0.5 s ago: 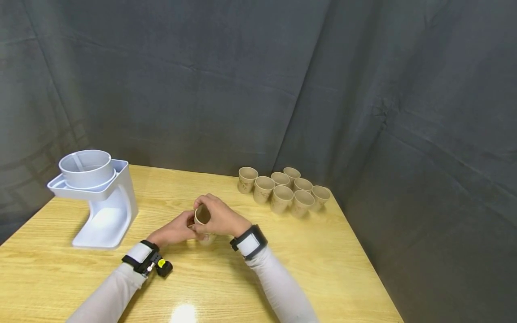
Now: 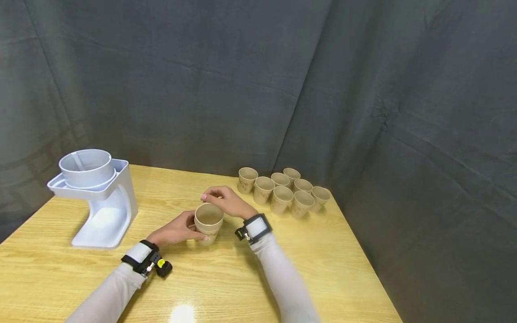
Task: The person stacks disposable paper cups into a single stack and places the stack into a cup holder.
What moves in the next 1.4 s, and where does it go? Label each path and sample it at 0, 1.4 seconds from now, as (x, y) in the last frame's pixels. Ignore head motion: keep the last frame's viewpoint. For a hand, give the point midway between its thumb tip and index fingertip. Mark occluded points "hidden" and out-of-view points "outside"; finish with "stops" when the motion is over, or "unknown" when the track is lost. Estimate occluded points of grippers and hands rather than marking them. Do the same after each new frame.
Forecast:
right hand: (203, 200) (242, 173)

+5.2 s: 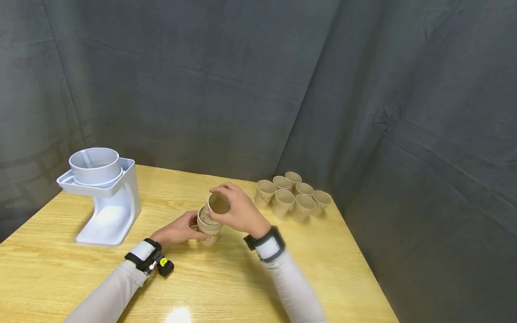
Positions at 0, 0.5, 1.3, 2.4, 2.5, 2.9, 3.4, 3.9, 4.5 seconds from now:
brown paper cup: (216, 207) (211, 212) (207, 215) (208, 216) stops
right hand: (209, 204) (204, 207) (198, 210) (198, 212) (200, 206) (226, 185) (254, 189) (259, 187) (254, 191)

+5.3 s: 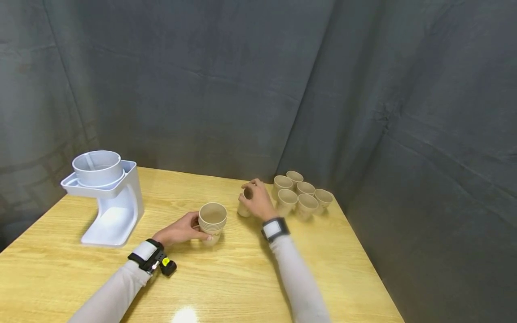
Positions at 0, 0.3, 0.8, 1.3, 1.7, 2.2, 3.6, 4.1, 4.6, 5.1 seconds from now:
brown paper cup: (246, 202) (242, 196) (231, 192) (222, 200) (217, 205) (213, 208) (210, 215) stops
right hand: (243, 193) (243, 184) (242, 178) (222, 186) (210, 194) (203, 202) (204, 204) (253, 182) (280, 191) (282, 196)

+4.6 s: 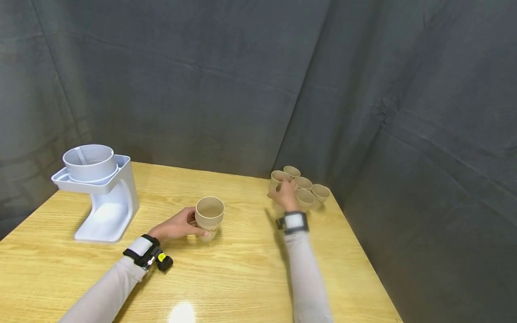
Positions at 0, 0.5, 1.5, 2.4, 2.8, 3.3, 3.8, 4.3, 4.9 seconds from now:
brown paper cup: (280, 198) (279, 196) (263, 180) (232, 190) (220, 197) (216, 199) (214, 201) (211, 203) (206, 210)
right hand: (277, 187) (279, 192) (261, 175) (239, 176) (225, 185) (212, 190) (204, 194) (204, 194) (196, 208)

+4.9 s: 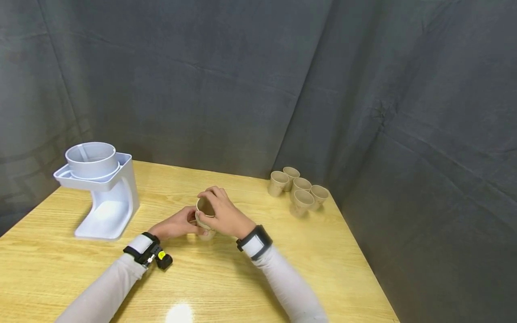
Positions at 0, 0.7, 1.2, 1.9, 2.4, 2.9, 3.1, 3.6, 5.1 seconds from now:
brown paper cup: (301, 203) (301, 203) (301, 203) (300, 202) (300, 202) (299, 204) (298, 202) (287, 189) (222, 194)
right hand: (197, 207) (236, 184) (285, 185) (300, 197) (299, 199) (298, 199) (298, 194) (290, 178) (226, 181)

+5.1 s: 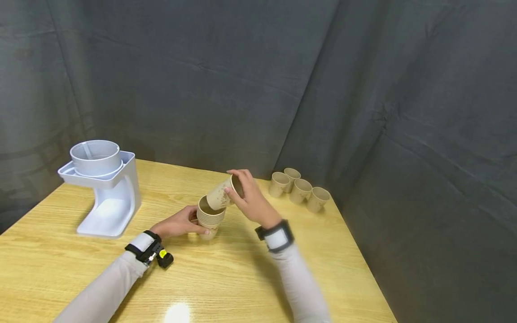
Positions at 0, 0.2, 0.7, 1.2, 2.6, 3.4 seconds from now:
brown paper cup: (224, 193) (222, 194) (218, 197) (214, 199) (207, 207) (211, 207)
right hand: (228, 181) (225, 182) (216, 187) (206, 194) (198, 205) (255, 177)

